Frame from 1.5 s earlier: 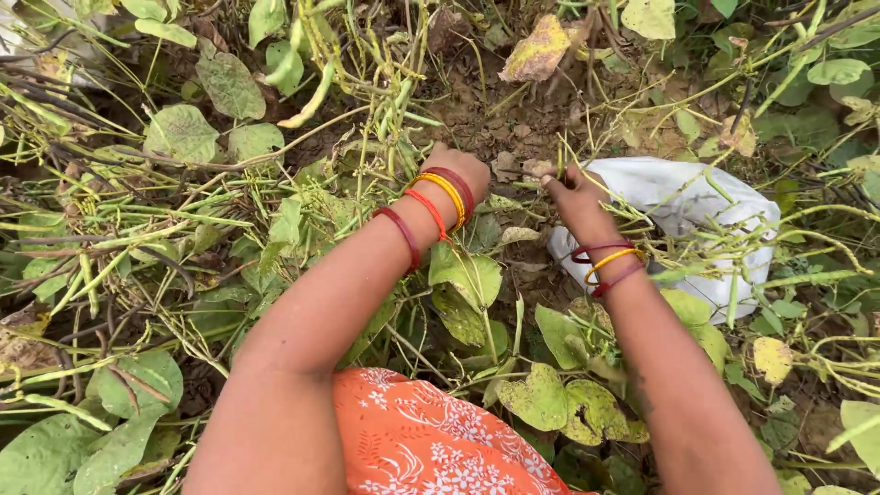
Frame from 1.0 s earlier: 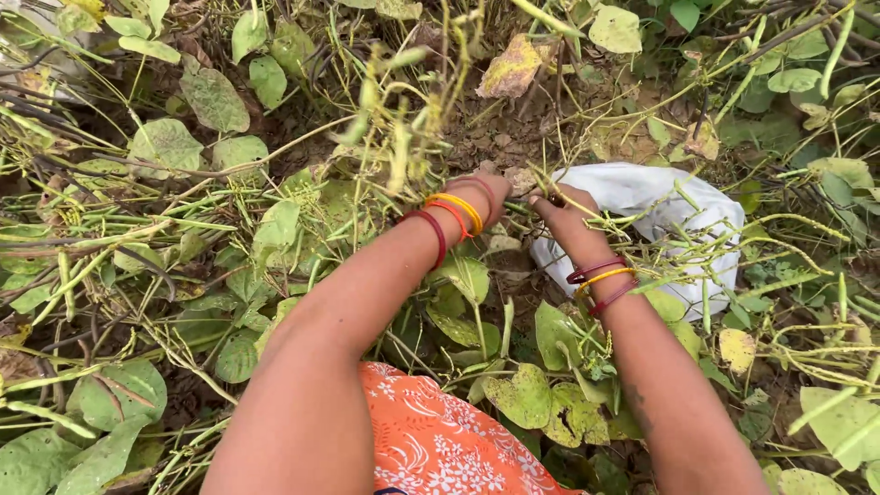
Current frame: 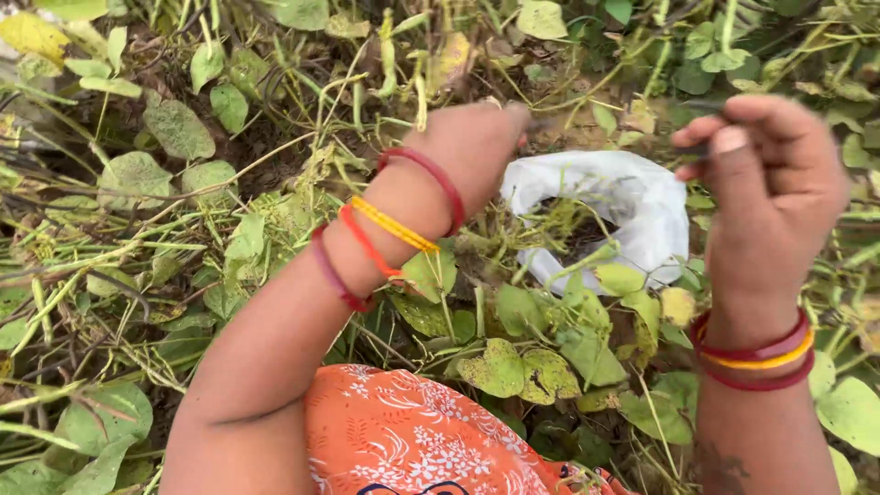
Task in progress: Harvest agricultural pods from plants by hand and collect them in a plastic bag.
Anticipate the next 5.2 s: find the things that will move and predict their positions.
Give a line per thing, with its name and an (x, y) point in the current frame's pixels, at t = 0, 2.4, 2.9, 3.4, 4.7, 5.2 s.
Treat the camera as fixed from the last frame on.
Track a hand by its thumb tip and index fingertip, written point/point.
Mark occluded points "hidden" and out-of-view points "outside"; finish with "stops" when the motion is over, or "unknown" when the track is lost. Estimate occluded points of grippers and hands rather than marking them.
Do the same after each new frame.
white plastic bag: (598, 220) (598, 220) (598, 220) (598, 220) (634, 240) (792, 41)

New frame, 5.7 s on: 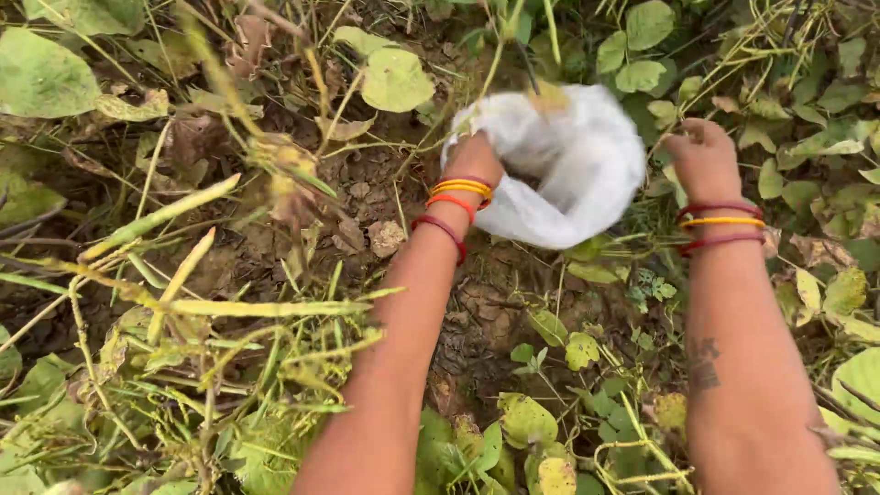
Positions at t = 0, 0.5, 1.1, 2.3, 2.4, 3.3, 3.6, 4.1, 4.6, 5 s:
white plastic bag: (550, 165) (529, 178) (548, 205) stops
bean plant stem with pod cluster: hidden hidden hidden outside outside (715, 374) (669, 360) (674, 349) (693, 375) (716, 380)
left hand: (485, 155)/(485, 145) (508, 218)/(518, 190) (509, 276)/(522, 262) outside/(850, 451) outside/(840, 429) (655, 407)/(620, 378) (635, 407)/(662, 383) (656, 371)/(659, 363) (678, 394)/(699, 392) (689, 405)/(712, 401)
right hand: (670, 136)/(688, 123) (612, 196)/(617, 182) (610, 259)/(595, 239) outside outside (725, 436)/(739, 423) (711, 421)/(707, 407) (877, 438)/(849, 398) (777, 454)/(768, 377) (805, 453)/(796, 396)

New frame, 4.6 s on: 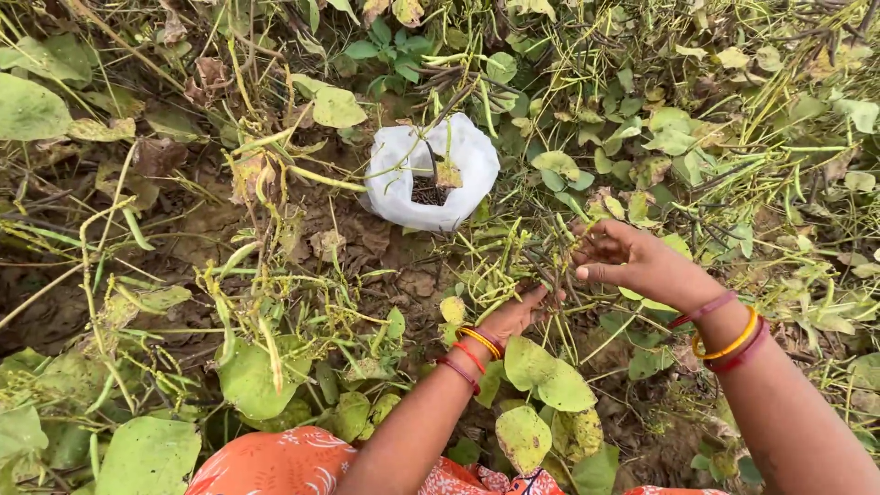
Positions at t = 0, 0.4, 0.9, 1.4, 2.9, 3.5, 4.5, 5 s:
bean plant stem with pod cluster: (543, 261) (558, 262) (577, 269) (580, 275) (597, 306) (573, 286) (573, 318) (586, 314)
dark bean pod: hidden hidden (632, 244) (842, 94) hidden hidden hidden hidden
left hand: (544, 286)/(559, 284) (554, 295)/(570, 291) (574, 304)/(590, 298) (578, 310)/(596, 307) (618, 344)/(622, 320) (590, 315)/(585, 285) (608, 350)/(615, 337) (622, 346)/(628, 320)
right hand: (582, 274)/(573, 236) (597, 270)/(590, 243) (622, 261)/(621, 245) (800, 133)/(784, 127) (635, 282)/(637, 288) (563, 100)/(560, 105) (573, 312)/(574, 304) (574, 307)/(574, 298)

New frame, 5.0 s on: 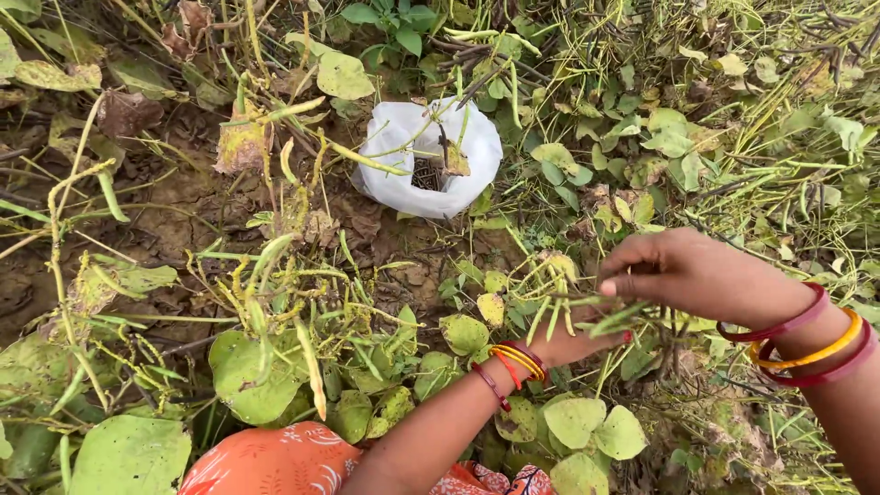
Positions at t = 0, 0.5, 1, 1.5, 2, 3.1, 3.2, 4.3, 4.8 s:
bean plant stem with pod cluster: (598, 309) (586, 285) (580, 286) (571, 289) (553, 252) (558, 259) (573, 252) (593, 262) (596, 264)
dark bean pod: hidden hidden hidden (587, 291) (647, 76) hidden hidden hidden hidden
left hand: (625, 342)/(630, 317) (608, 318)/(607, 291) (605, 320)/(603, 292) (590, 323)/(610, 315) (579, 284)/(578, 252) (558, 276)/(544, 281) (572, 305)/(543, 298) (613, 206)/(594, 203) (498, 99)/(507, 78)
right hand: (600, 303)/(596, 293) (606, 63)/(600, 57) (598, 215)/(592, 219) (589, 300)/(587, 285) (619, 125)/(608, 139) (575, 289)/(562, 263) (593, 277)/(580, 258) (608, 284)/(588, 263) (607, 279)/(589, 257)

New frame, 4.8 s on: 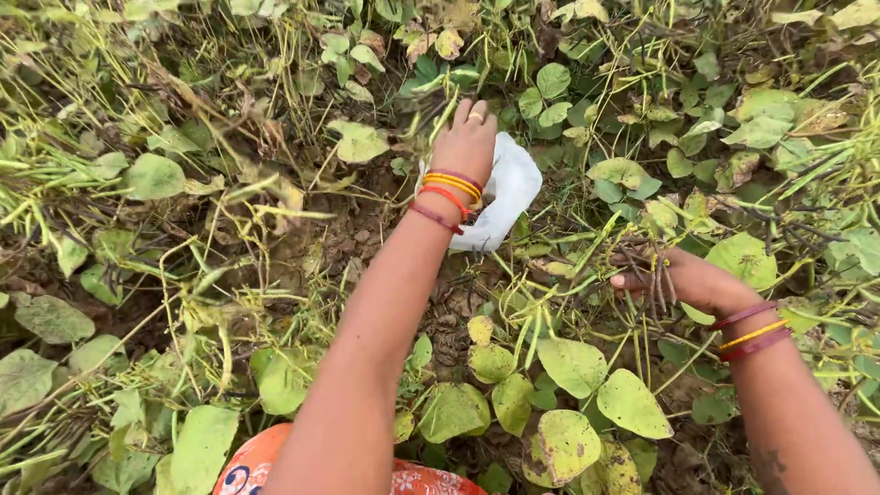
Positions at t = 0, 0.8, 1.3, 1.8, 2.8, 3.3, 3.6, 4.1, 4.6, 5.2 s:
left hand: (482, 137)/(487, 118) (598, 297)/(577, 285) (583, 308)/(561, 293) (584, 279)/(581, 273) (559, 299)/(553, 293) (541, 244)/(537, 249) (573, 273)/(570, 277) (540, 264)/(533, 257) (489, 162)/(482, 151) (526, 226)/(530, 213)
right hand: (616, 282)/(611, 262) (611, 282)/(598, 264) (595, 285)/(588, 268) (611, 291)/(598, 277) (595, 294)/(584, 286) (600, 293)/(593, 285) (597, 300)/(586, 291) (594, 298)/(587, 284) (591, 284)/(597, 280) (608, 281)/(611, 274)

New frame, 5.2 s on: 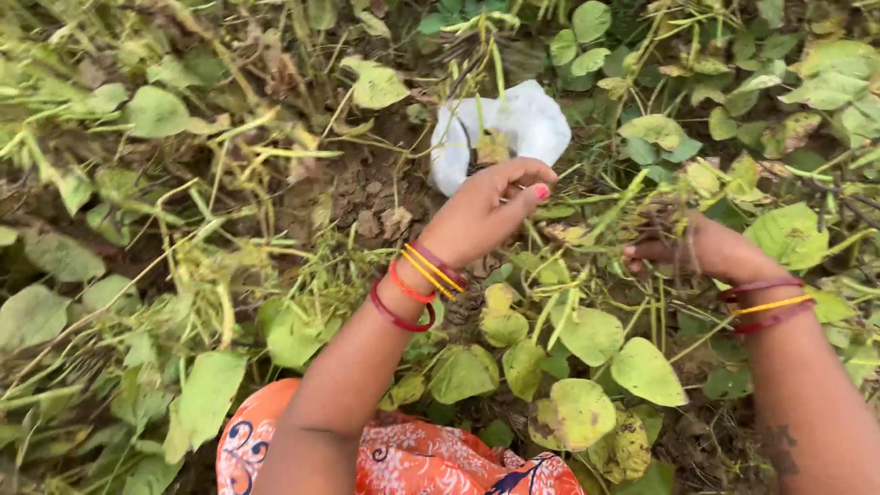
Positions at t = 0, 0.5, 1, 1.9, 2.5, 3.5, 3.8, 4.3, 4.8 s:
bean plant stem with pod cluster: (633, 231) (594, 237) (593, 240) (586, 254) (590, 239) (600, 242) (604, 234) (605, 237) (598, 239)
left hand: (544, 198)/(549, 184) (575, 288)/(573, 265) (552, 245)/(562, 218) (530, 221)/(545, 206) (436, 167)/(448, 152) (575, 229)/(562, 221) (586, 209)/(578, 196) (532, 79)/(534, 61) (561, 258)/(564, 257)
right hand: (628, 258)/(632, 250) (594, 262)/(591, 240) (587, 271)/(587, 251) (576, 278)/(583, 249) (590, 268)/(590, 239) (580, 264)/(578, 242) (585, 261)/(588, 237) (597, 259)/(601, 236) (588, 262)/(590, 238)

